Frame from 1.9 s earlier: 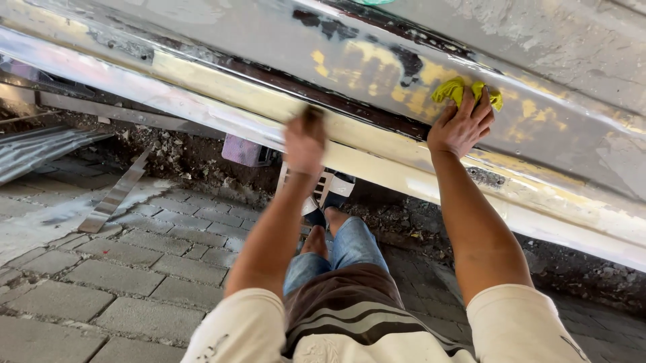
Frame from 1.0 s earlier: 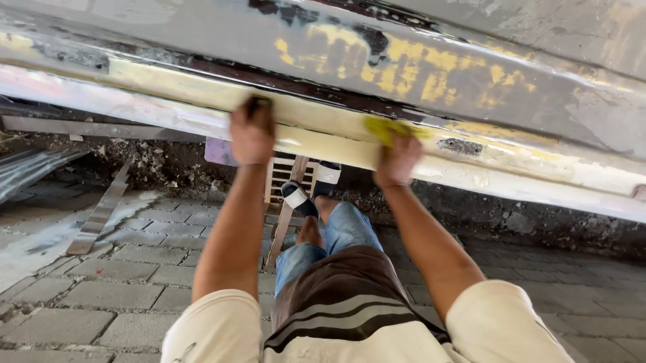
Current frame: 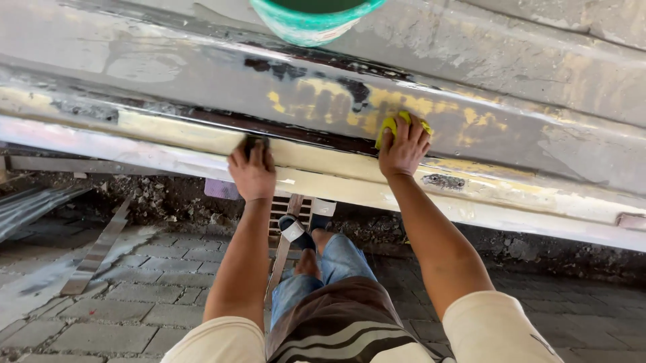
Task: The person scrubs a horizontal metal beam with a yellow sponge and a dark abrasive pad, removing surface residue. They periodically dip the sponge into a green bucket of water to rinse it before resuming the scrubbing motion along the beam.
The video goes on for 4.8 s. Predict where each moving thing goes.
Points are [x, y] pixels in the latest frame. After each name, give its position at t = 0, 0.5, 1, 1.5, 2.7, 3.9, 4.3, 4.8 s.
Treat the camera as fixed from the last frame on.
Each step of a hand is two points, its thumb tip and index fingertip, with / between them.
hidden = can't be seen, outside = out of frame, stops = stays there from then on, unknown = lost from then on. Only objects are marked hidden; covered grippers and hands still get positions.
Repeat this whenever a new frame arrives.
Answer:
dark abrasive pad: [256, 144] [283, 154] [342, 162] [358, 168] [359, 168] [353, 165] [292, 149] [227, 137]
left hand: [283, 148]/[278, 149] [292, 159]/[293, 161] [341, 167]/[340, 161] [357, 173]/[354, 164] [356, 171]/[354, 167] [347, 166]/[348, 163] [304, 154]/[301, 147] [245, 141]/[242, 142]

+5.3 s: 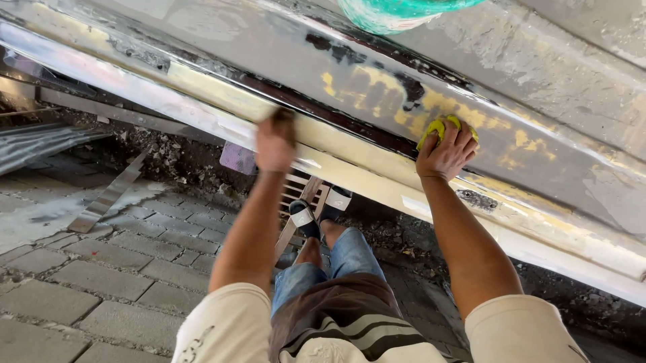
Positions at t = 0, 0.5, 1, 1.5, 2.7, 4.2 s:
yellow sponge cloth: [441, 127] [445, 127] [445, 126] [444, 126] [441, 140] [470, 150]
dark abrasive pad: [284, 118] [313, 134] [326, 145] [311, 140] [324, 136] [401, 170]
left hand: [293, 118]/[293, 119] [314, 141]/[314, 135] [327, 152]/[326, 146] [315, 143]/[303, 139] [329, 143]/[332, 138] [398, 179]/[403, 171]
right hand: [432, 133]/[444, 119] [433, 132]/[446, 119] [433, 133]/[446, 120] [431, 132]/[444, 118] [444, 149]/[453, 138] [467, 155]/[480, 147]

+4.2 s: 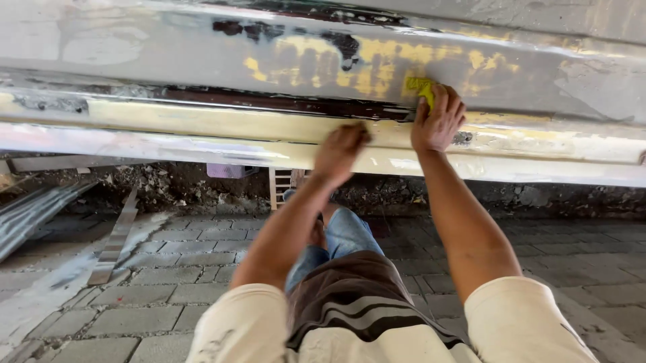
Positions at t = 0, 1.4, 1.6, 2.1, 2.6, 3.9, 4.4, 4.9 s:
yellow sponge cloth: [424, 90] [434, 97] [437, 94] [434, 95] stops
dark abrasive pad: [359, 133] [370, 135] [394, 139] [398, 146] [406, 140] [333, 140] [347, 129] [382, 130]
left hand: [359, 144]/[362, 134] [361, 146]/[375, 137] [373, 147]/[393, 139] [380, 156]/[398, 147] [388, 157]/[401, 148] [321, 152]/[341, 140] [337, 143]/[351, 133] [363, 140]/[381, 135]
right hand: [422, 95]/[434, 83] [429, 110]/[447, 94] [431, 109]/[448, 93] [431, 109]/[446, 93] [427, 112]/[443, 96] stops

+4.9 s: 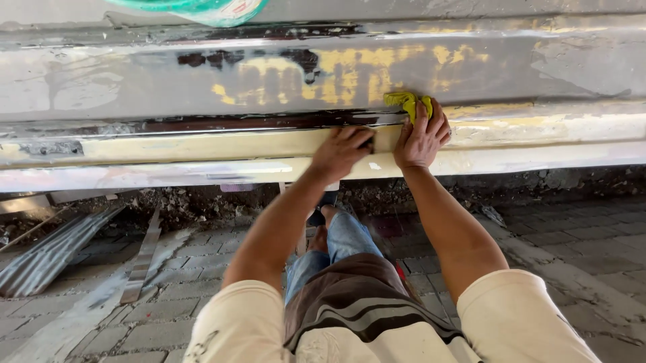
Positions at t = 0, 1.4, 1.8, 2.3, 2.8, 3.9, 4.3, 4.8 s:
yellow sponge cloth: [409, 103] [412, 106] [408, 107] [413, 105] [413, 111] [344, 160] [374, 152] [378, 147]
dark abrasive pad: [365, 142] [278, 148] [322, 152] [355, 163] [357, 168] [324, 171] [278, 172] [254, 177]
left hand: [348, 154]/[365, 147] [283, 157]/[291, 151] [309, 167]/[329, 157] [340, 178]/[350, 166] [348, 181]/[350, 172] [315, 187]/[323, 177] [284, 181]/[288, 173] [274, 185]/[273, 171]
right hand: [407, 119]/[421, 100] [409, 120]/[423, 102] [410, 122]/[422, 102] [410, 121]/[422, 103] [415, 125]/[427, 107] [349, 171]/[351, 153] [377, 157]/[388, 145] [378, 155]/[389, 140]

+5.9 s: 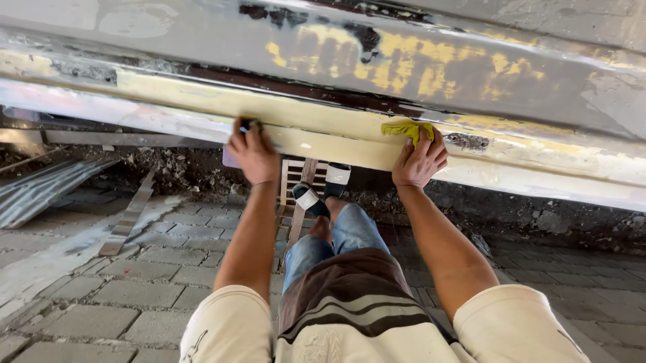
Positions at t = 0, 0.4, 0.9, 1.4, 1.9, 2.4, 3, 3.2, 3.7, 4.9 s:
yellow sponge cloth: [410, 130] [405, 132] [406, 132] [407, 132] [407, 131] [407, 134] [406, 131] [407, 131] [290, 133] [283, 130]
dark abrasive pad: [248, 127] [316, 136] [365, 146] [379, 156] [361, 157] [285, 140] [372, 153] [295, 138] [275, 138] [242, 127]
left hand: [277, 136]/[274, 127] [316, 156]/[326, 142] [345, 159]/[358, 146] [367, 170]/[379, 159] [346, 166]/[351, 153] [296, 155]/[294, 142] [359, 166]/[365, 151] [301, 153]/[302, 139] [286, 147]/[279, 136] [253, 133]/[240, 123]
right hand: [408, 141]/[421, 127] [407, 141]/[419, 128] [408, 141]/[419, 127] [409, 142]/[421, 128] [408, 142]/[421, 128] [409, 142]/[421, 129] [407, 141]/[421, 127] [407, 140]/[422, 126] [304, 150]/[289, 122] [293, 141]/[275, 120]

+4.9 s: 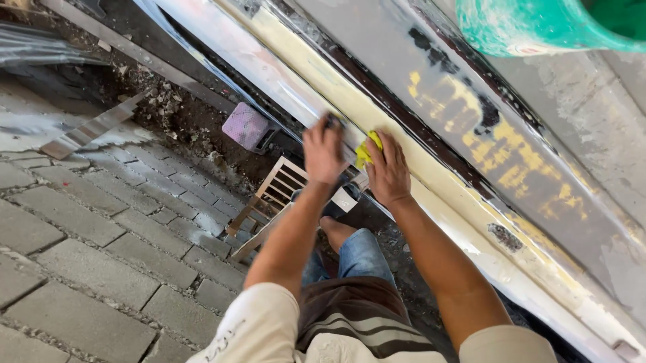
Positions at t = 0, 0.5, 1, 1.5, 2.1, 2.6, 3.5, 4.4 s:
yellow sponge cloth: [368, 149] [370, 144] [365, 145] [365, 149] [365, 145] [366, 147] [366, 148] [320, 127]
dark abrasive pad: [332, 123] [349, 140] [341, 145] [331, 121] [347, 136] [325, 116] [255, 56] [273, 106]
left hand: [336, 134]/[334, 119] [356, 149]/[352, 133] [351, 153]/[343, 139] [341, 136]/[332, 118] [345, 149]/[339, 124] [331, 127]/[324, 107] [274, 74]/[265, 57] [293, 109]/[277, 100]
right hand: [369, 164]/[369, 138] [370, 157]/[369, 133] [367, 157]/[364, 133] [369, 161]/[363, 137] [367, 159]/[361, 136] [368, 157]/[363, 134] [368, 155]/[363, 133] [329, 140]/[318, 118]

